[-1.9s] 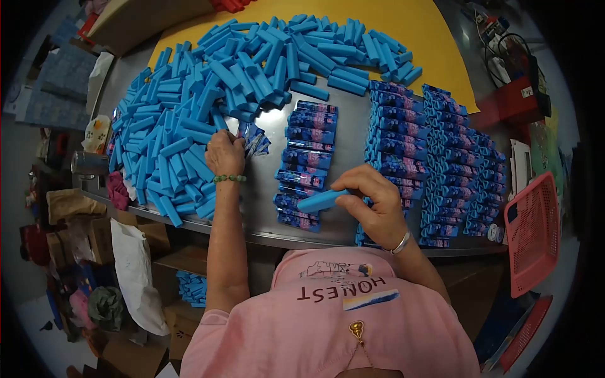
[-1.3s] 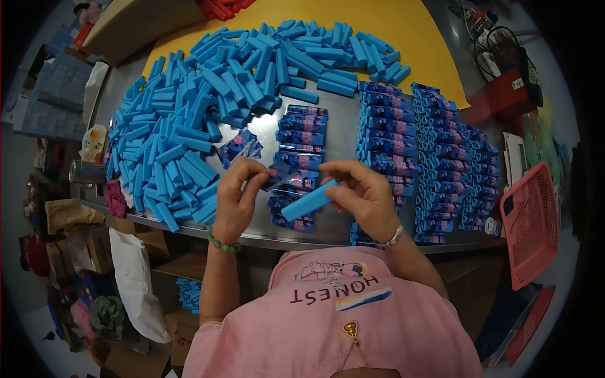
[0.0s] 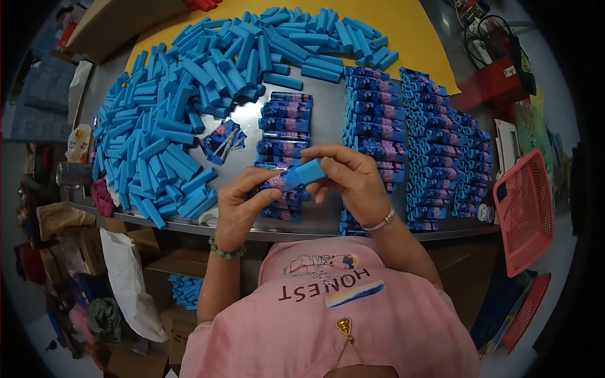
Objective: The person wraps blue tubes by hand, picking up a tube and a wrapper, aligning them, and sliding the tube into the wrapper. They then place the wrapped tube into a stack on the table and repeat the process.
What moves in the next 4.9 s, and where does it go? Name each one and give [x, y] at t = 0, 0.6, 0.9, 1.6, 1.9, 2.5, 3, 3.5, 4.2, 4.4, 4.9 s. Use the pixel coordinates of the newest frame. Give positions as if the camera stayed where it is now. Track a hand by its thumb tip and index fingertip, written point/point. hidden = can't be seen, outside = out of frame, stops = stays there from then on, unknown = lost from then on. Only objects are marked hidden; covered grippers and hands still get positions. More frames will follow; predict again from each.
blue plastic tube: [295, 178] [278, 152] [282, 124] hidden hidden hidden hidden hidden hidden hidden hidden
blue and pink printed wrapper: [279, 181] [276, 152] [282, 124] hidden hidden hidden hidden hidden hidden hidden hidden
blue plastic tube: hidden hidden hidden hidden [202, 73] [284, 194] [291, 191] [314, 160] [316, 155] [314, 155] [291, 173]
blue and pink printed wrapper: hidden hidden hidden hidden hidden hidden [217, 133] [235, 142] [224, 143] [265, 169] [276, 177]
left hand: [280, 195]/[280, 175] [270, 168]/[265, 150] [284, 138]/[287, 125] [194, 75]/[198, 68] [204, 85]/[205, 66] [255, 182]/[260, 165] [213, 136]/[205, 137] [219, 147]/[219, 147] [209, 148]/[213, 144] [254, 176]/[259, 171] [276, 187]/[278, 166]
right hand: [320, 165]/[309, 153] [339, 150]/[325, 146] [346, 151]/[335, 147] [333, 159]/[322, 154] [330, 158]/[321, 155] [295, 193]/[290, 178] [304, 189]/[301, 177] [337, 152]/[331, 140] [344, 144]/[335, 132] [344, 141]/[333, 132] [312, 163]/[302, 154]

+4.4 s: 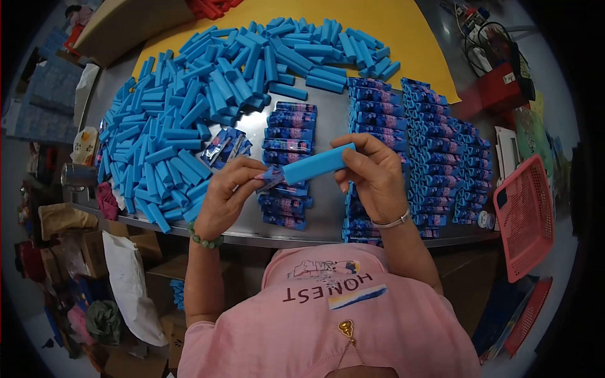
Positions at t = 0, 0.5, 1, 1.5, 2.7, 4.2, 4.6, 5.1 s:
blue plastic tube: [319, 163] [296, 181] [285, 182] [281, 192] hidden hidden hidden hidden
blue and pink printed wrapper: [271, 177] [282, 185] [284, 182] [281, 192] hidden hidden hidden hidden
blue plastic tube: hidden hidden hidden hidden [276, 176] [289, 193] [289, 197] [295, 202]
blue and pink printed wrapper: hidden hidden hidden hidden hidden [221, 146] [264, 160] [282, 181]
left hand: [261, 183]/[265, 179] [281, 194]/[284, 174] [277, 195]/[278, 179] [279, 198]/[279, 184] [255, 183]/[255, 162] [213, 150]/[209, 145] [259, 173]/[252, 168] [270, 192]/[268, 186]
right hand: [347, 150]/[337, 142] [317, 171]/[307, 163] [320, 168]/[311, 160] [337, 159]/[328, 151] [299, 181]/[295, 157] [300, 196]/[296, 181] [299, 191]/[296, 167] [306, 192]/[304, 180]

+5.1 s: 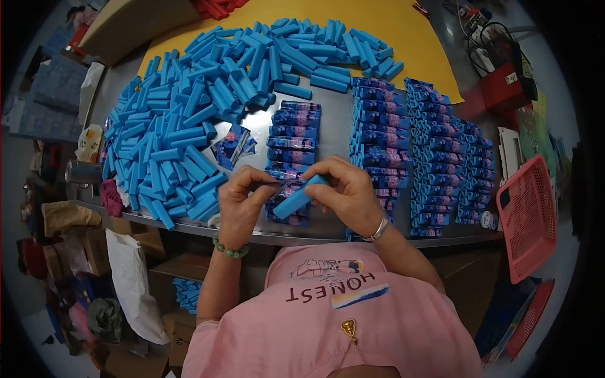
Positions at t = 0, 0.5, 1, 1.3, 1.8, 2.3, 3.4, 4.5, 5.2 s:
blue plastic tube: [299, 198] [330, 166] [314, 171] [296, 178] [290, 180] hidden hidden hidden hidden
blue plastic tube: hidden hidden hidden hidden hidden hidden [313, 172] [296, 182] [301, 176]
left hand: [274, 188]/[273, 182] [274, 188]/[278, 181] [291, 195]/[290, 172] [291, 197]/[291, 173] [285, 197]/[285, 177] [254, 158]/[255, 147] [312, 205]/[310, 184] [280, 190]/[285, 172] [221, 146]/[217, 145]
right hand: [310, 188]/[308, 176] [353, 152]/[348, 141] [328, 165]/[328, 154] [319, 168]/[311, 157] [333, 158]/[323, 151] [333, 161]/[324, 153] [323, 164]/[309, 160] [310, 182]/[302, 166] [319, 175]/[316, 165]

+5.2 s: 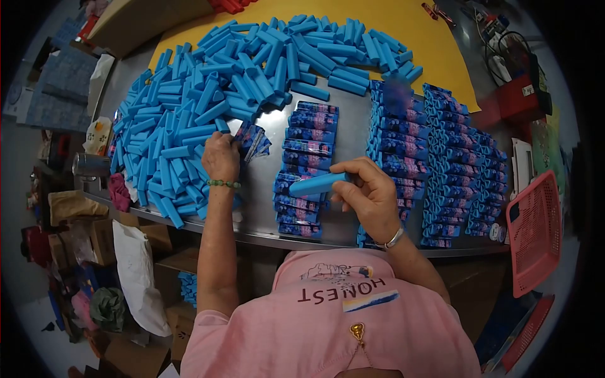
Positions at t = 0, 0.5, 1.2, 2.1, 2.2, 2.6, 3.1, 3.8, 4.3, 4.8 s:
blue plastic tube: [319, 184] [344, 169] [336, 178] [306, 175] [306, 175] [297, 172] hidden hidden hidden hidden
blue and pink printed wrapper: [240, 145] [266, 160] [303, 187] [306, 175] [306, 175] [297, 172] hidden hidden hidden hidden
blue plastic tube: hidden hidden hidden hidden hidden hidden [235, 86] [314, 186] [315, 195] [318, 189]
left hand: [235, 145]/[230, 144] [257, 167]/[261, 167] [302, 198]/[307, 177] [298, 186]/[299, 172] [299, 182]/[302, 168] [265, 147]/[263, 136] [230, 100]/[240, 90] [299, 196]/[302, 180] [253, 158]/[252, 153] [236, 145]/[231, 145]
right hand: [337, 185]/[335, 174] [373, 162]/[365, 149] [357, 172]/[353, 158] [371, 160]/[360, 151] [370, 161]/[359, 152] [363, 162]/[352, 155] [357, 166]/[347, 160] [333, 191]/[329, 176] [331, 196]/[328, 183] [335, 190]/[335, 179]

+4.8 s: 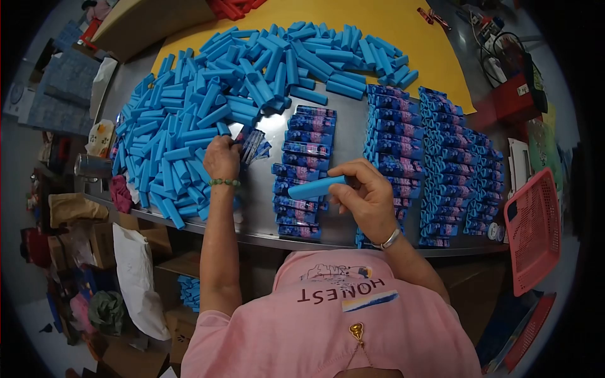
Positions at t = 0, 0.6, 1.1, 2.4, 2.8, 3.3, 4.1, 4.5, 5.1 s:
blue plastic tube: [317, 187] [335, 171] [323, 180] [303, 179] hidden hidden hidden hidden hidden
blue and pink printed wrapper: [240, 146] [258, 161] [307, 181] [303, 179] hidden hidden hidden hidden hidden
blue plastic tube: hidden hidden hidden hidden hidden [246, 85] [303, 177] [302, 186] [318, 187]
left hand: [237, 148]/[232, 148] [252, 165]/[256, 165] [303, 195]/[308, 175] [296, 188]/[301, 172] [263, 113]/[257, 94] [249, 100]/[252, 84] [283, 184]/[294, 170] [282, 199]/[280, 186] [243, 151]/[228, 144]
right hand: [333, 188]/[332, 177] [359, 166]/[352, 154] [341, 179]/[337, 168] [357, 164]/[349, 155] [351, 165]/[342, 157] [349, 168]/[341, 161] [332, 186]/[324, 170] [325, 192]/[319, 177] [337, 184]/[336, 173]

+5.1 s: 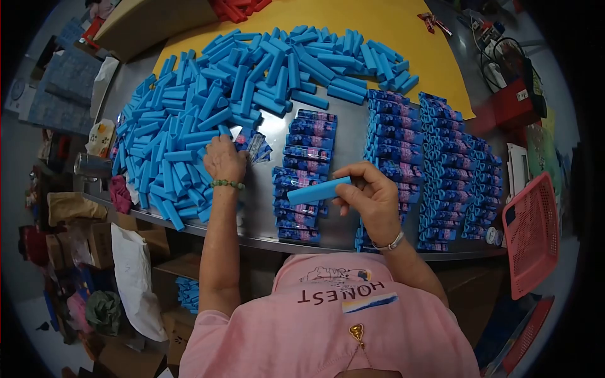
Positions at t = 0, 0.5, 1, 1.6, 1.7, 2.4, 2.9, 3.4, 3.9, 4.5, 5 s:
blue plastic tube: [320, 191] [319, 194] [335, 179] [330, 183] [326, 186] [311, 204] [297, 164] [312, 140] hidden hidden hidden
blue and pink printed wrapper: hidden [240, 144] [252, 153] [286, 190] [286, 194] [302, 204] [293, 166] [312, 140] hidden hidden hidden
blue plastic tube: hidden hidden hidden hidden hidden hidden hidden hidden [282, 80] [319, 172] [301, 184]
left hand: [243, 154]/[229, 147] [237, 150]/[228, 144] [240, 160]/[240, 158] [277, 199]/[282, 189] [276, 202]/[281, 190] [305, 215]/[309, 193] [294, 181]/[292, 161] [314, 143]/[315, 131] [286, 94]/[272, 82] [310, 182]/[309, 156] [298, 200]/[298, 177]
right hand: [338, 188]/[337, 177] [337, 192]/[336, 181] [358, 175]/[353, 163] [353, 175]/[350, 163] [349, 177]/[346, 165] [329, 192]/[317, 187] [355, 171]/[342, 165] unknown

